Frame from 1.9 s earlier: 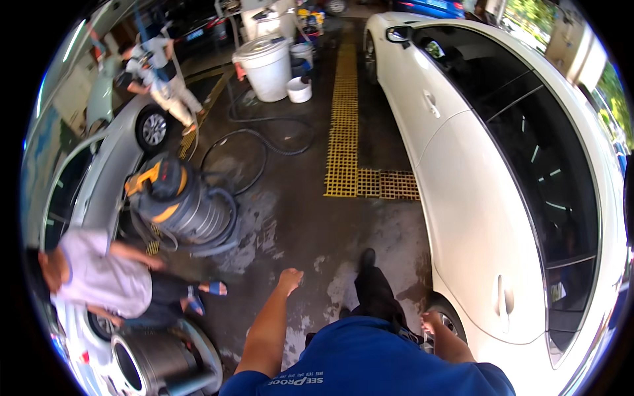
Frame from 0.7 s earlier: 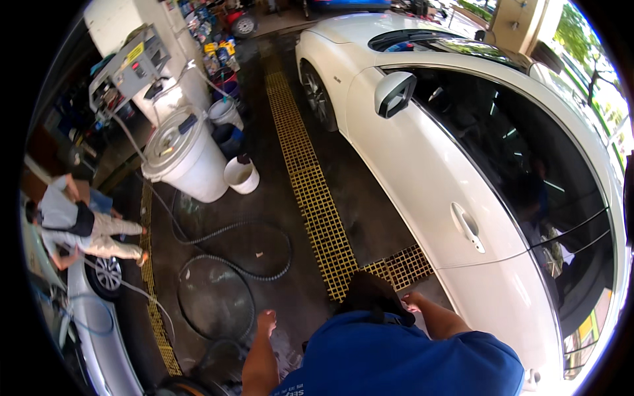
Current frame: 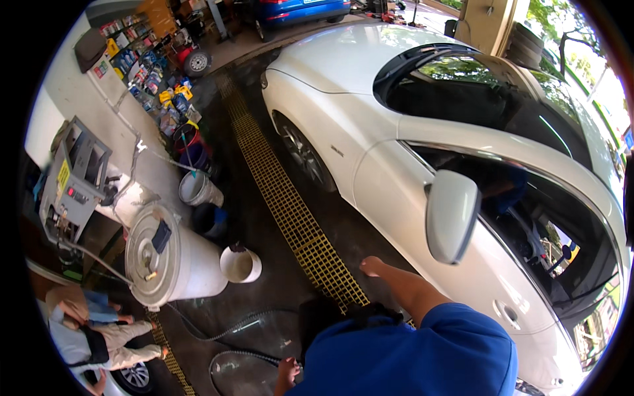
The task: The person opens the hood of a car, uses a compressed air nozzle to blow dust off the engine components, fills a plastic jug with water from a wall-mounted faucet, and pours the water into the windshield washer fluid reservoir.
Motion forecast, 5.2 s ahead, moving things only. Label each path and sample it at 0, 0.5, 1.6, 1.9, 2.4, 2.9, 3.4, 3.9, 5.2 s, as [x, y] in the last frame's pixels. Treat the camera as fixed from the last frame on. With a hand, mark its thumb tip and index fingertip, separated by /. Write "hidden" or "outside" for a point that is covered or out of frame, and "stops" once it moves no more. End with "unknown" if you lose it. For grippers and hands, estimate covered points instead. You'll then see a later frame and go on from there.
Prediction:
white car hood: [342, 57] [342, 57] [342, 57] [342, 57] [342, 57] [342, 57] [342, 57] [342, 57] [366, 55]
left hand: [294, 359]/[295, 359] [234, 282]/[235, 283] [200, 179]/[199, 180] [193, 132]/[194, 134] [202, 110]/[200, 110] [212, 81]/[212, 84] [256, 49]/[256, 51] [298, 37]/[299, 40] [346, 34]/[341, 42]
right hand: [361, 274]/[363, 270] [345, 246]/[347, 248] [260, 139]/[263, 139] [256, 119]/[257, 120] [257, 101]/[258, 102] [272, 61]/[271, 63] [292, 50]/[291, 52] [306, 47]/[307, 48] [304, 46]/[308, 50]

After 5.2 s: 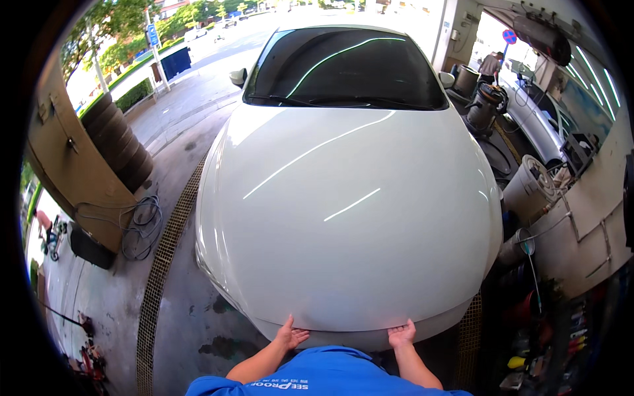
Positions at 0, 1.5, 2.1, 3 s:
white car hood: [347, 213] [360, 210] [358, 210] [364, 213]
left hand: [291, 314]/[301, 324] [281, 305]/[297, 311] [281, 307]/[298, 311] [280, 314]/[296, 317]
right hand: [410, 319]/[400, 316] [393, 311]/[384, 307] [382, 314]/[371, 309] [394, 320]/[387, 317]

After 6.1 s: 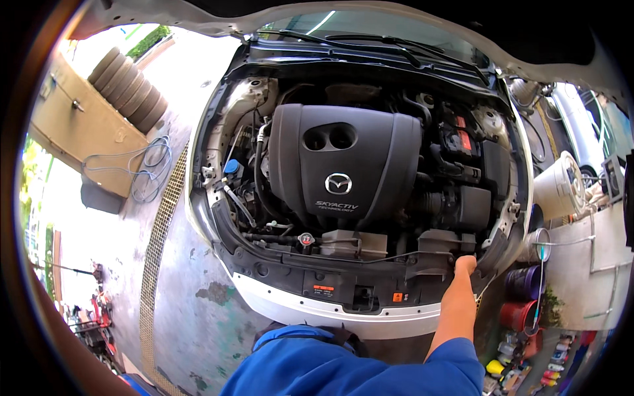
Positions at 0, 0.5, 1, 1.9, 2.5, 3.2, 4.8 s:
black hood prop rod: [371, 259] [354, 259] [368, 209] [102, 170] [104, 170] [112, 163] [106, 172]
right hand: [470, 258]/[465, 261] [461, 250]/[455, 254] [507, 173]/[510, 159] [129, 24]/[138, 17] [128, 24]/[140, 17] [121, 31]/[131, 24] [122, 7]/[136, 13]

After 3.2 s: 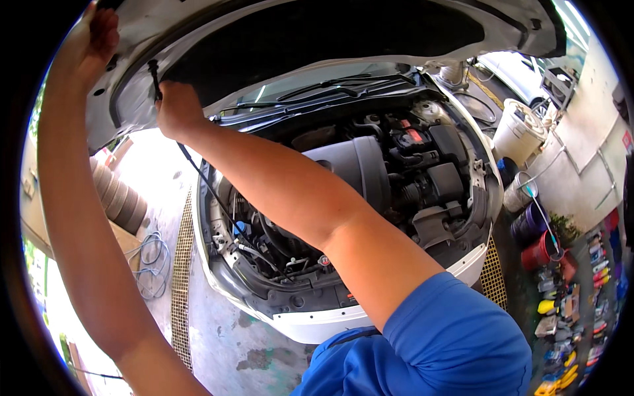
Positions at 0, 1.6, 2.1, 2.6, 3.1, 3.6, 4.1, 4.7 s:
white car hood: [317, 42] [290, 46] [353, 75] [348, 65] stops
black hood prop rod: [203, 178] [192, 189] [345, 236] [345, 236] [345, 236] [345, 236] [345, 236] hidden
right hand: [158, 104]/[163, 100] [154, 84]/[163, 91] [411, 285]/[410, 288] [441, 395]/outside [456, 377]/[453, 378] [499, 373]/[495, 377] [520, 316]/[520, 320] [540, 197]/[538, 199]

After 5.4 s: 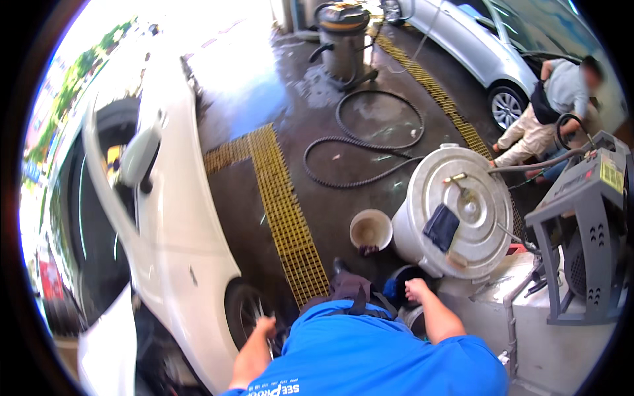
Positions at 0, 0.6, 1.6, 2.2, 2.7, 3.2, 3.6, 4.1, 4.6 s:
metal compressed air nozzle: hidden outside outside outside outside outside outside [394, 47] [323, 59]
blue air hose with black ball stopper: hidden outside outside outside outside outside outside [367, 20] [365, 81]
left hand: [275, 316]/[274, 325] [266, 205]/[267, 211] outside outside outside outside outside [342, 9]/[338, 7] [340, 58]/[332, 56]
right hand: [404, 280]/[405, 286] [383, 80]/[382, 83] outside outside outside outside outside [386, 58]/[386, 60] [339, 65]/[334, 66]

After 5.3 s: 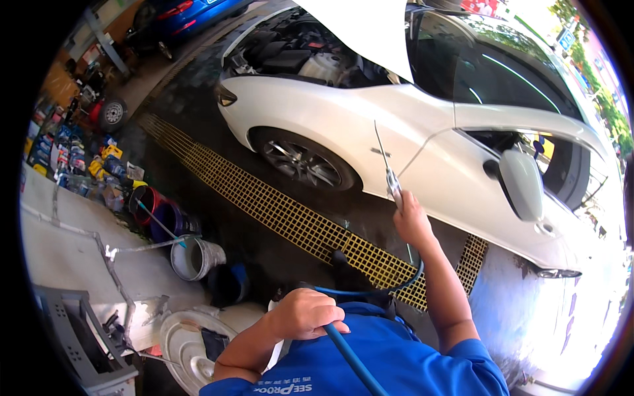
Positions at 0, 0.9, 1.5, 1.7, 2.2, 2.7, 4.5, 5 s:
metal compressed air nozzle: [391, 178] [328, 69] [334, 30] [328, 23] [304, 18] [286, 48] [252, 45] [253, 35]
blue air hose with black ball stopper: [342, 342] [204, 149] [196, 107] [192, 95] [193, 68] [186, 63] [183, 59] [192, 41]
left hand: [348, 331]/[338, 321] [169, 157]/[167, 149] [156, 116]/[154, 115] [156, 91]/[154, 94] [159, 68]/[159, 65] [148, 59]/[151, 53] [163, 51]/[167, 49] [177, 32]/[180, 31]
right hand: [401, 209]/[402, 195] [322, 84]/[328, 80] [327, 35]/[335, 35] [322, 30]/[328, 30] [294, 27]/[299, 28] [280, 54]/[283, 53] [243, 53]/[249, 52] [245, 39]/[252, 39]

